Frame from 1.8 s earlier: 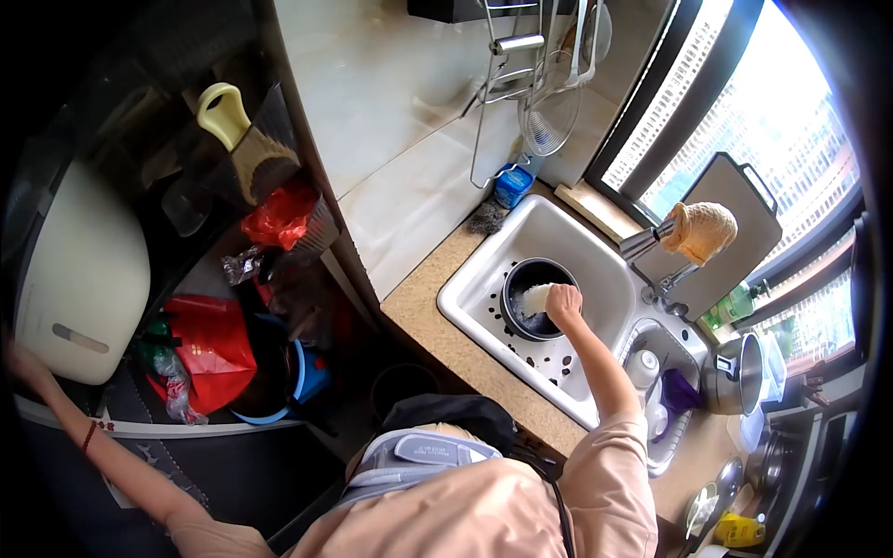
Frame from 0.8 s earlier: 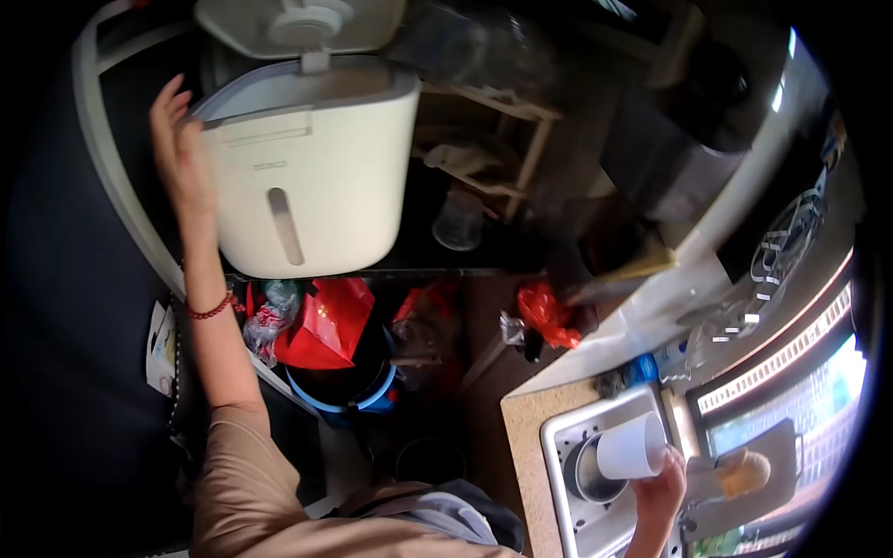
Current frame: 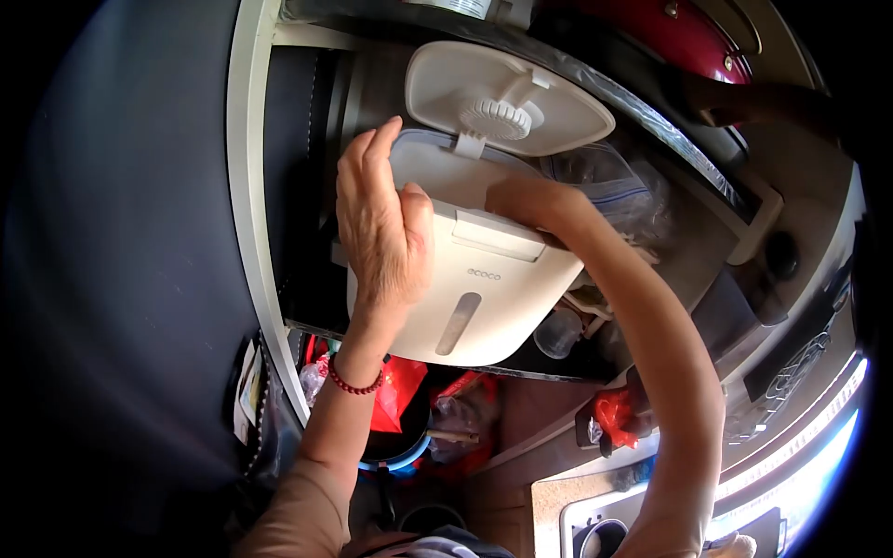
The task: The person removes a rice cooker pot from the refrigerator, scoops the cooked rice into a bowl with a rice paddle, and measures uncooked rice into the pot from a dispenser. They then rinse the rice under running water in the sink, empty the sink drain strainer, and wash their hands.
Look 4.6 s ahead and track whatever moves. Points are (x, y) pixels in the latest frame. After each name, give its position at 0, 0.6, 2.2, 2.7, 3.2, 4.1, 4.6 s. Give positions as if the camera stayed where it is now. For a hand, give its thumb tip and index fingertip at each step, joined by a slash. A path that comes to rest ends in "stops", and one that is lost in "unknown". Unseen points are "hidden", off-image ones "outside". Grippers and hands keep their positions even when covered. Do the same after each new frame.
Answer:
white plastic measuring cup: (596, 388) (472, 201) hidden hidden outside (629, 556) (659, 490)
right hand: (489, 225)/(499, 219) (482, 182)/(487, 200) unknown

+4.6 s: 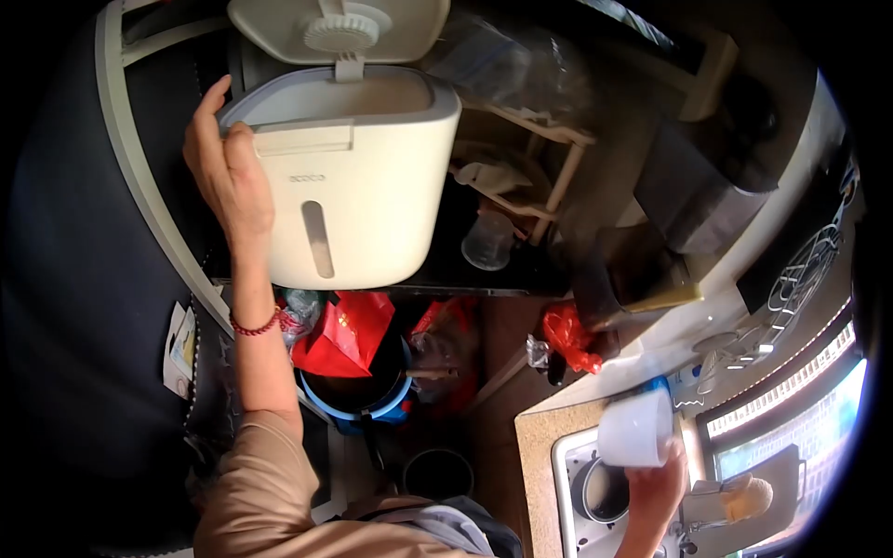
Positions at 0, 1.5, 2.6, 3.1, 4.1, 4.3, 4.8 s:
left hand: (235, 126)/(230, 82) (582, 494)/(599, 485) (582, 476)/(589, 466) stops
right hand: (678, 447)/(665, 443) (674, 542)/(688, 540) (579, 497)/(578, 492) (576, 483)/(575, 478) (597, 491)/(599, 485) (601, 460)/(610, 459) (579, 486)/(584, 480)

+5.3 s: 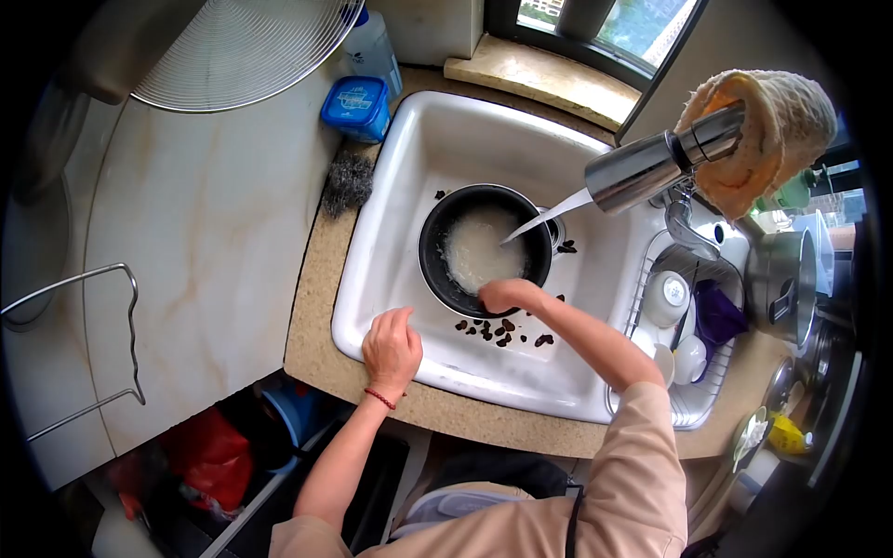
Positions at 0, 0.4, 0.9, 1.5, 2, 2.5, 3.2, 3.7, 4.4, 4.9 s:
right hand: (489, 300)/(483, 301) (437, 281)/(435, 274) (452, 277)/(437, 268) (451, 260)/(458, 234) (431, 259)/(450, 270) (443, 283)/(439, 275) (454, 289)/(447, 283) (475, 264)/(476, 239) (451, 237)/(466, 232) (438, 272)/(445, 277)

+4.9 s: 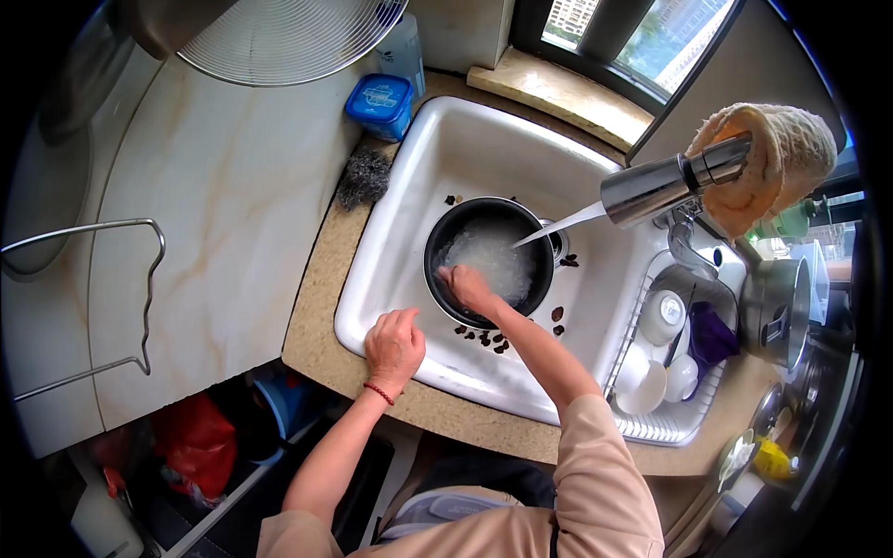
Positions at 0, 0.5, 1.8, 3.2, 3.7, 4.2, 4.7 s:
right hand: (443, 274)/(450, 280) (459, 287)/(453, 270) (463, 235)/(478, 240) (443, 275)/(450, 281) (484, 271)/(490, 251) (438, 250)/(450, 256) (443, 293)/(443, 291)

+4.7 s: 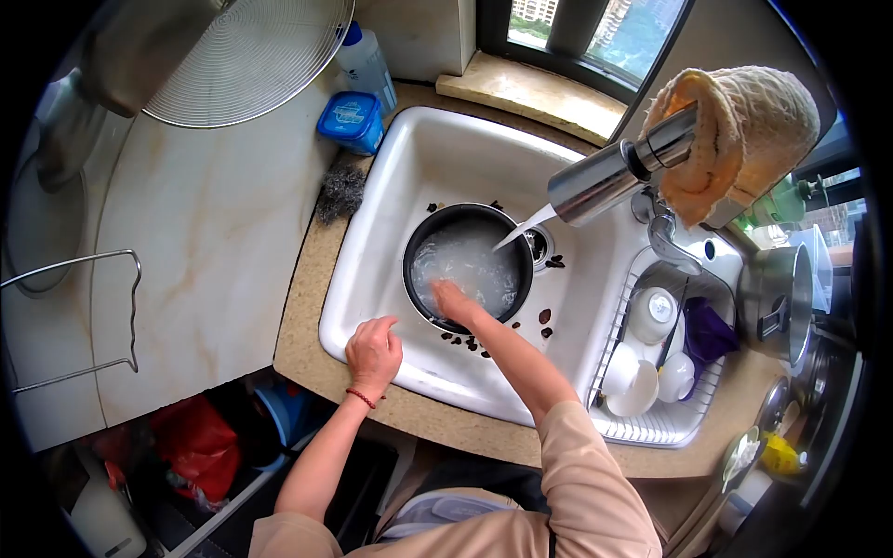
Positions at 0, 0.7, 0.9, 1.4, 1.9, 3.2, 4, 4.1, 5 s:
black rice cooker pot: (467, 268) (467, 268) (467, 268) (467, 268) (467, 268) (481, 278) (486, 293) (485, 295) (475, 301)
chrome faucet lever: (671, 250) (671, 250) (671, 250) (671, 250) (671, 250) (683, 213) stops
left hand: (388, 333)/(392, 322) (391, 336)/(394, 326) (391, 335)/(394, 325) (391, 336)/(394, 327) (391, 338)/(394, 326) (428, 258)/(443, 224) (446, 267)/(474, 237) (450, 267)/(480, 239) (453, 279)/(501, 253)
right hand: (428, 299)/(429, 298) (439, 301)/(437, 295) (433, 292)/(434, 295) (461, 288)/(462, 276) (481, 291)/(490, 276) (672, 203)/(679, 219) stops

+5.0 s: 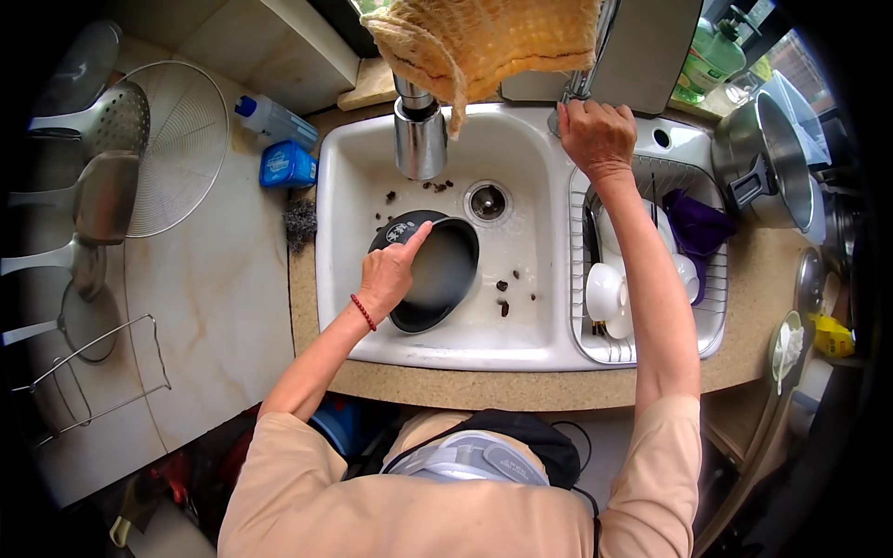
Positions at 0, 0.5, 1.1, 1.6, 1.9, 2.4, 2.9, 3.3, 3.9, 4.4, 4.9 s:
black rice cooker pot: (424, 271) (424, 274) (430, 272) (435, 273) (439, 274) (438, 274) (440, 265) (446, 253) stops
chrome faucet lever: (586, 110) (587, 111) (587, 111) (590, 110) (591, 109) (591, 110) (587, 110) (580, 109) (555, 130) (575, 153) (575, 153)
left hand: (397, 259)/(428, 222) (402, 256)/(432, 221) (407, 260)/(437, 223) (423, 262)/(451, 228) (433, 263)/(462, 229) (430, 263)/(459, 226) (394, 255)/(402, 219) (396, 267)/(387, 240) (396, 279)/(379, 253) (379, 324)/(366, 302) (373, 323)/(366, 311)
right hand: (561, 107)/(578, 121) (563, 106)/(577, 120) (562, 106)/(576, 120) (563, 108)/(578, 122) (563, 106)/(578, 121) (562, 107)/(576, 120) (562, 107)/(576, 121) (559, 107)/(578, 120) (542, 140)/(558, 143) (451, 268)/(444, 257) (430, 257)/(455, 234)

